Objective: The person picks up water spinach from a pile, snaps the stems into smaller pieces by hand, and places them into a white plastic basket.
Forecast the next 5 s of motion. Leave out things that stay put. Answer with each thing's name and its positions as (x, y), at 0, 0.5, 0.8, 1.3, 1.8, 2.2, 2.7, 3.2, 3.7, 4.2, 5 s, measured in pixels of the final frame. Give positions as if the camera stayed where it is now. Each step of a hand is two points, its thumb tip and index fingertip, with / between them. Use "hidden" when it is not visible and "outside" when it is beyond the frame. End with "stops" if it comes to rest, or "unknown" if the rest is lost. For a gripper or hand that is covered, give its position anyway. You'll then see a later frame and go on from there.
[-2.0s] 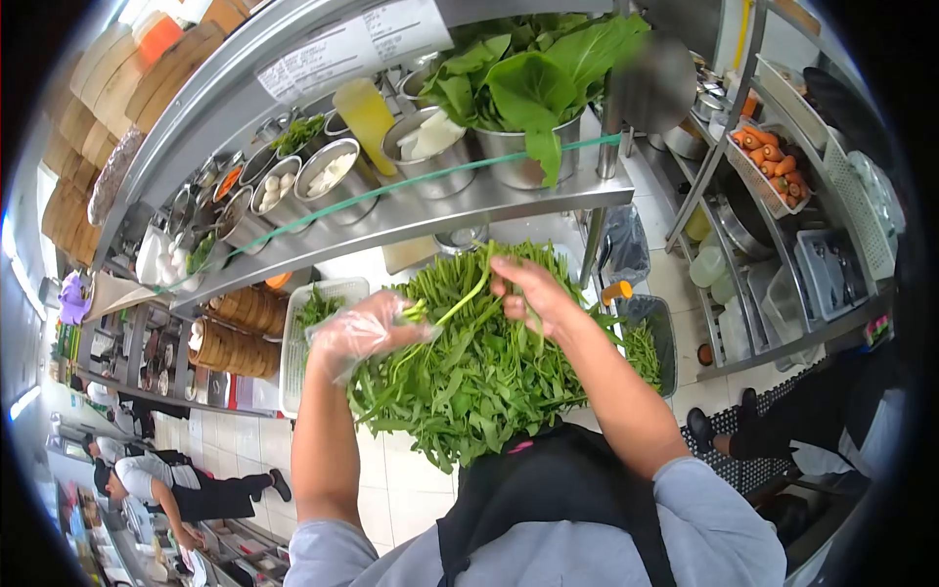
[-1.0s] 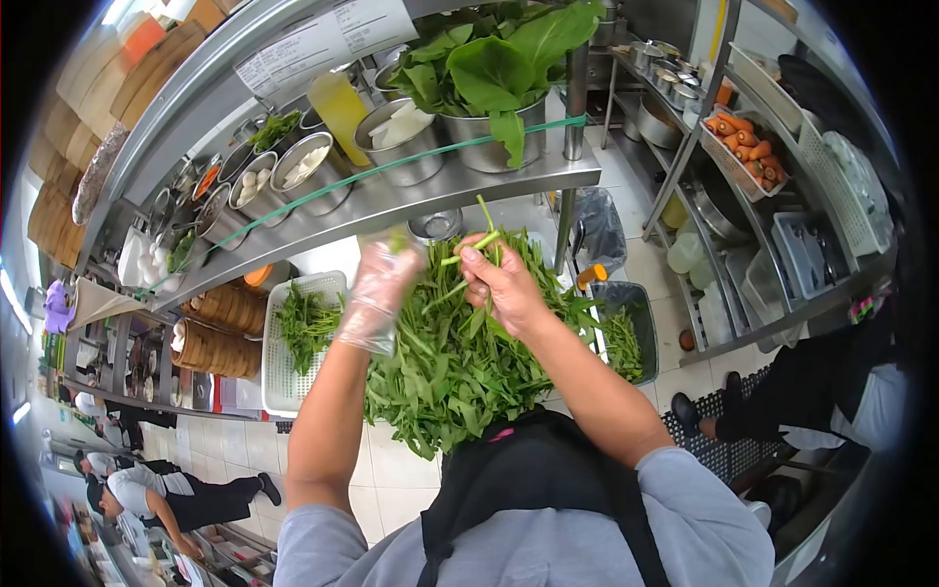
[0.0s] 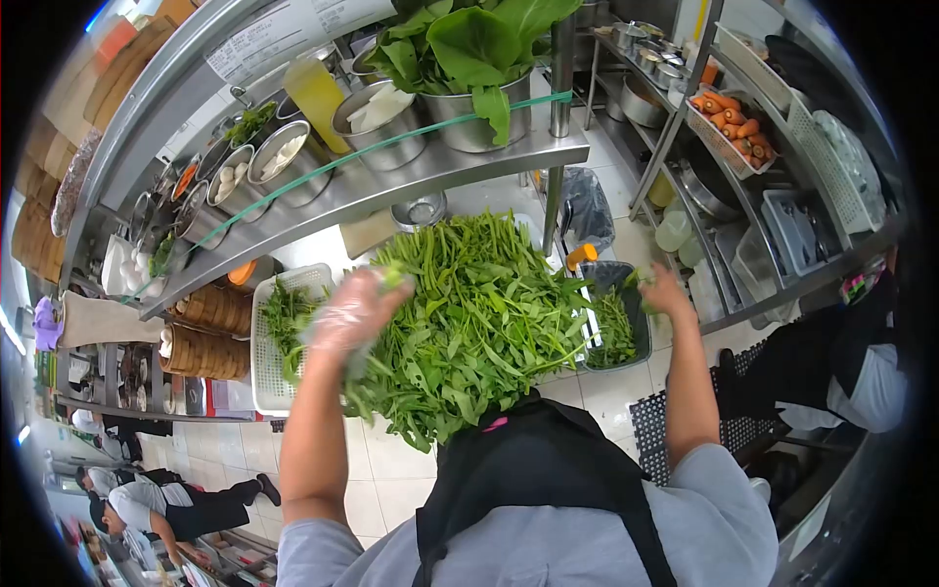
bunch of trimmed water spinach: (373, 330) (398, 341) (377, 331) (387, 327) (392, 318) (384, 292) (328, 326) (272, 309) (304, 303) (296, 313) (296, 313)
water spinach stalk: hidden hidden (439, 251) (447, 259) (475, 265) (465, 258) (429, 271) (539, 269) hidden hidden hidden
left hand: (407, 280)/(392, 286) (444, 288)/(416, 285) (424, 291)/(401, 280) (438, 292)/(423, 294) (441, 297)/(419, 300) (459, 272)/(441, 270) (283, 256)/(289, 262) (298, 296)/(288, 273) (319, 290)/(317, 275) (443, 277)/(426, 291) (368, 299)/(365, 275)
right hand: (644, 279)/(654, 261) (522, 248)/(517, 249) (438, 242)/(427, 246) (461, 229)/(444, 238) (507, 239)/(489, 224) (483, 237)/(474, 250) (424, 272)/(417, 277) (550, 262)/(542, 265) (679, 285)/(676, 276) (525, 254)/(521, 242) (428, 216)/(440, 186)

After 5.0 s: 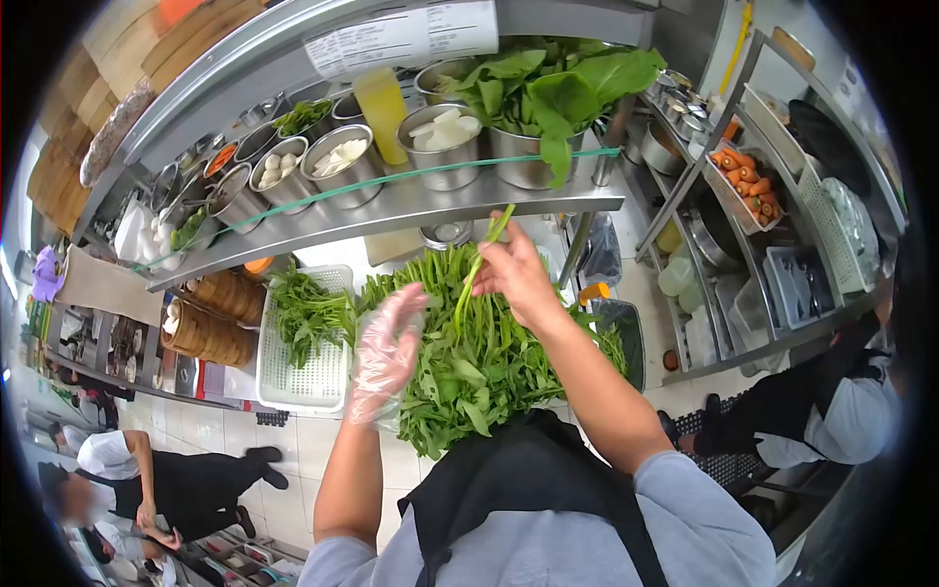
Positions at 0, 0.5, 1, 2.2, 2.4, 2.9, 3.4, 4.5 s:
water spinach stalk: (474, 273) (492, 300) (492, 295) hidden hidden hidden hidden hidden
bunch of trimmed water spinach: hidden hidden hidden (435, 356) (394, 333) (421, 341) (428, 357) (445, 350)
water spinach stalk: hidden hidden hidden (489, 289) (502, 285) (465, 311) (478, 299) hidden
left hand: (413, 309)/(411, 286) (384, 335)/(405, 314) (488, 311)/(487, 326) (478, 340)/(462, 331) (442, 316)/(444, 307) (466, 324)/(460, 335) (465, 330)/(451, 341) (491, 329)/(489, 338)
right hand: (481, 241)/(489, 214) (523, 241)/(520, 216) (502, 283)/(505, 271) (502, 270)/(499, 270) (517, 246)/(514, 251) (468, 316)/(459, 308) (471, 307)/(472, 306) (528, 270)/(521, 278)

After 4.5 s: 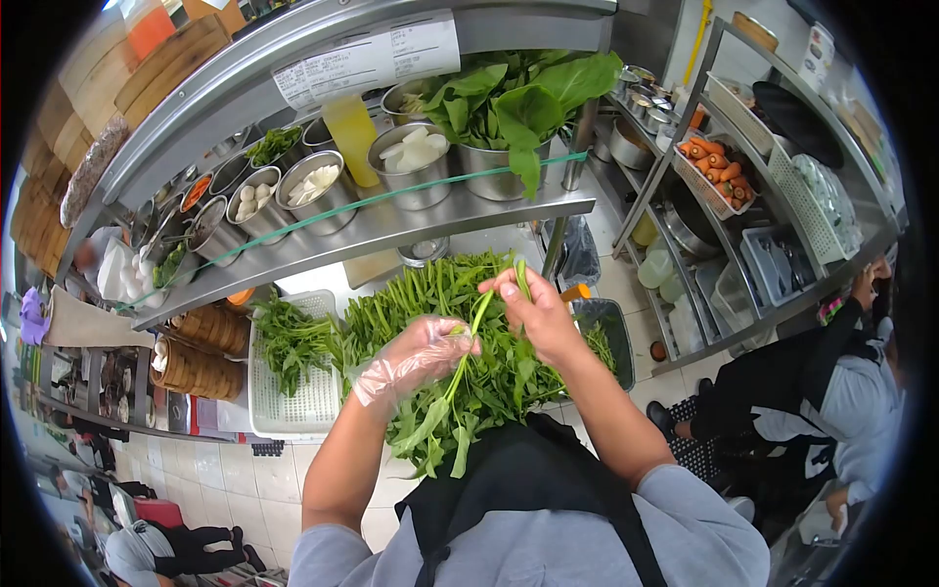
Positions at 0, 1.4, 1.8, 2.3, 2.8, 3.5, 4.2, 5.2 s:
bunch of trimmed water spinach: (433, 367) (431, 369) (433, 363) (433, 384) (418, 381) (397, 357) (423, 354) (366, 365)
water spinach stalk: hidden (479, 329) (439, 349) hidden hidden hidden hidden hidden
water spinach stalk: hidden hidden hidden hidden (457, 289) (461, 286) (453, 298) (501, 286)
left hand: (476, 342)/(474, 351) (479, 331)/(476, 349) (444, 274)/(443, 299) (470, 342)/(449, 348) (468, 350)/(448, 340) (444, 307)/(443, 310) (440, 288)/(447, 298) (425, 337)/(426, 331)
right hand: (506, 281)/(500, 289) (516, 261)/(512, 269) (499, 302)/(499, 305) (610, 318)/(616, 304) (452, 287)/(456, 284) (484, 242)/(478, 244) (466, 300)/(470, 290) (488, 292)/(494, 302)

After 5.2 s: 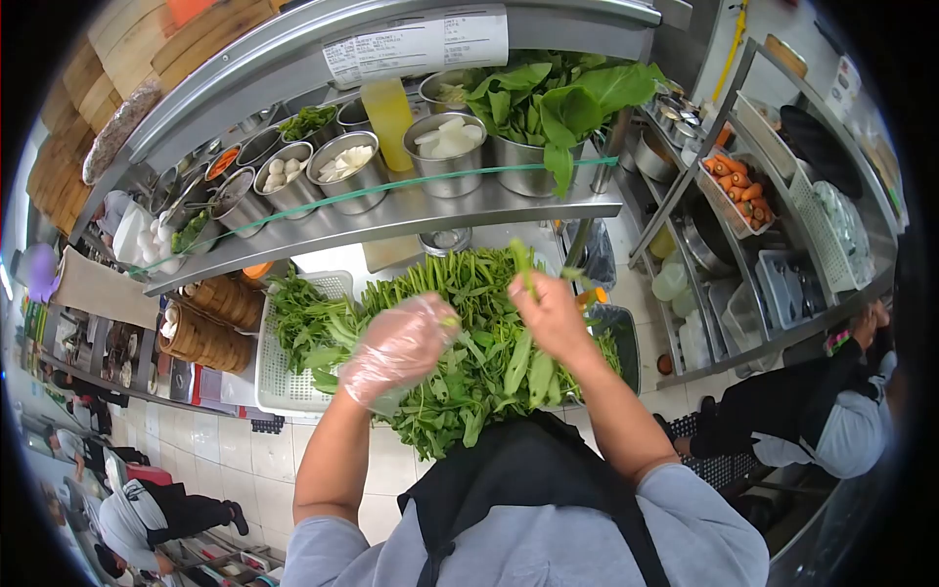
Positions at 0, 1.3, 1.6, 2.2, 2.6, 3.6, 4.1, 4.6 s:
bunch of trimmed water spinach: (384, 345) (386, 383) (390, 381) (363, 356) (439, 355) (435, 346) (381, 347) (417, 354)
water spinach stalk: hidden (495, 303) (535, 284) (552, 279) (515, 278) (492, 283) (574, 274) hidden
left hand: (446, 323)/(447, 317) (448, 381)/(442, 332) (427, 371)/(444, 337) (420, 346)/(417, 320) (500, 328)/(489, 333) (478, 291)/(477, 304) (363, 255)/(366, 274) (447, 324)/(427, 325)
right hand: (513, 283)/(517, 294) (498, 261)/(505, 262) (580, 221)/(573, 224) (617, 212)/(605, 216) (532, 240)/(521, 241) (502, 267)/(502, 265) (559, 252)/(552, 278) (498, 278)/(504, 291)

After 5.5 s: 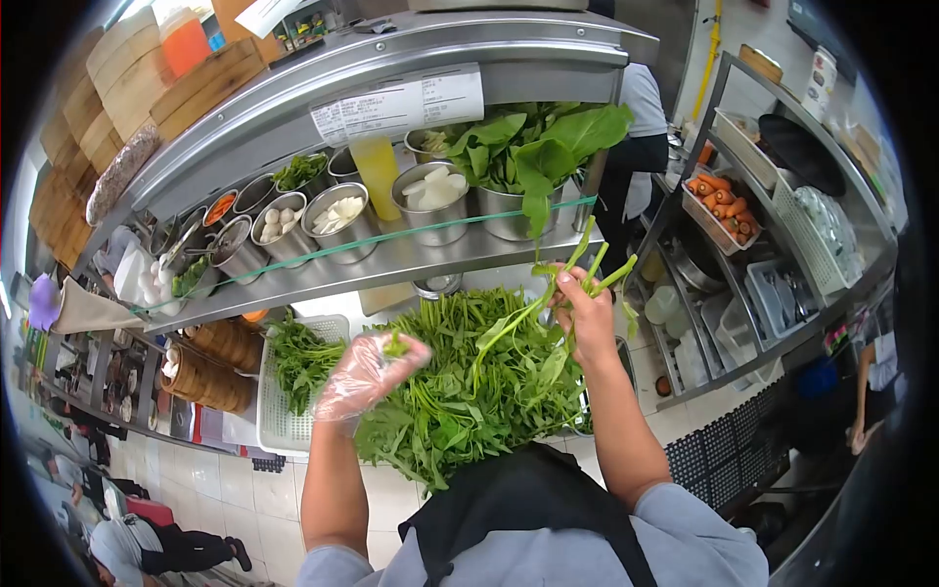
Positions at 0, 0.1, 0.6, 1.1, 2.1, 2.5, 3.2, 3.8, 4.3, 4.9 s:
bunch of trimmed water spinach: (393, 382) (411, 392) (447, 388) (453, 374) (358, 355) (367, 397) (433, 401) (388, 399) (341, 366) (380, 380)
water spinach stalk: (531, 308) (518, 320) (522, 343) (525, 333) (619, 317) (619, 344) hidden hidden hidden hidden
water spinach stalk: hidden hidden hidden hidden hidden hidden hidden (496, 312) (492, 311) (488, 348)
left hand: (428, 356)/(427, 346) (472, 358)/(461, 355) (502, 369)/(477, 364) (513, 353)/(507, 352) (276, 288)/(291, 291) (405, 355)/(389, 356) (476, 374)/(450, 362) (425, 365)/(405, 356) (362, 322)/(362, 322) (393, 329)/(397, 347)
right hand: (562, 268)/(553, 265) (554, 280)/(541, 275) (515, 329)/(498, 326) (546, 290)/(538, 312) (613, 317)/(617, 306) (619, 345)/(622, 333) (460, 335)/(475, 326) (491, 309)/(488, 303) (532, 281)/(517, 277) (515, 309)/(506, 302)

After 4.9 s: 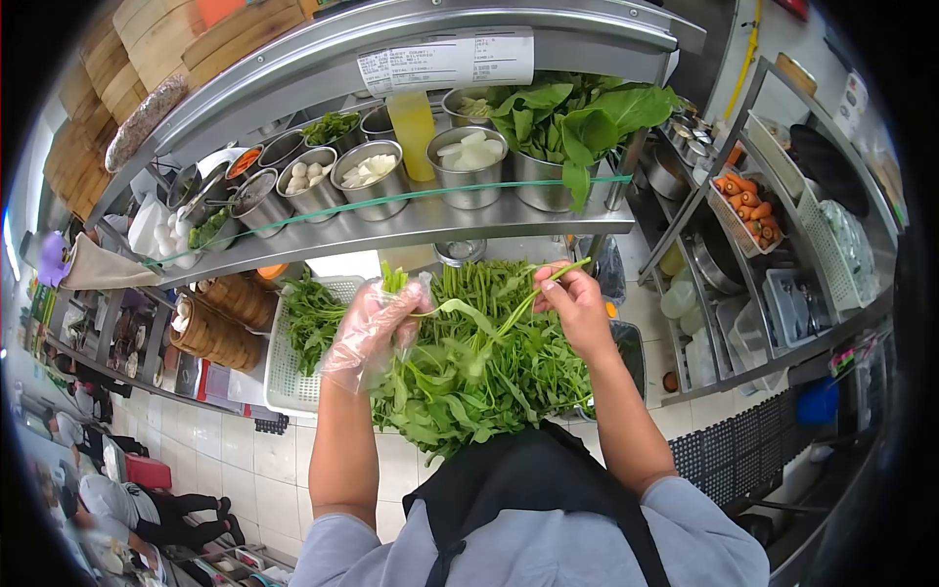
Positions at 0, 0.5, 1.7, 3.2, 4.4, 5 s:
bunch of trimmed water spinach: (403, 338) (375, 322) (452, 347) (418, 355) (438, 338) (430, 345)
water spinach stalk: hidden hidden hidden (467, 310) (481, 336) (471, 335)
left hand: (422, 285)/(424, 305) (338, 251)/(356, 283) (497, 341)/(484, 332) (457, 340)/(446, 333) (488, 316)/(463, 333) (478, 330)/(458, 336)
right hand: (545, 278)/(536, 271) (547, 281)/(544, 269) (530, 290)/(529, 296) (483, 267)/(489, 268) (486, 331)/(473, 290) (512, 308)/(516, 317)

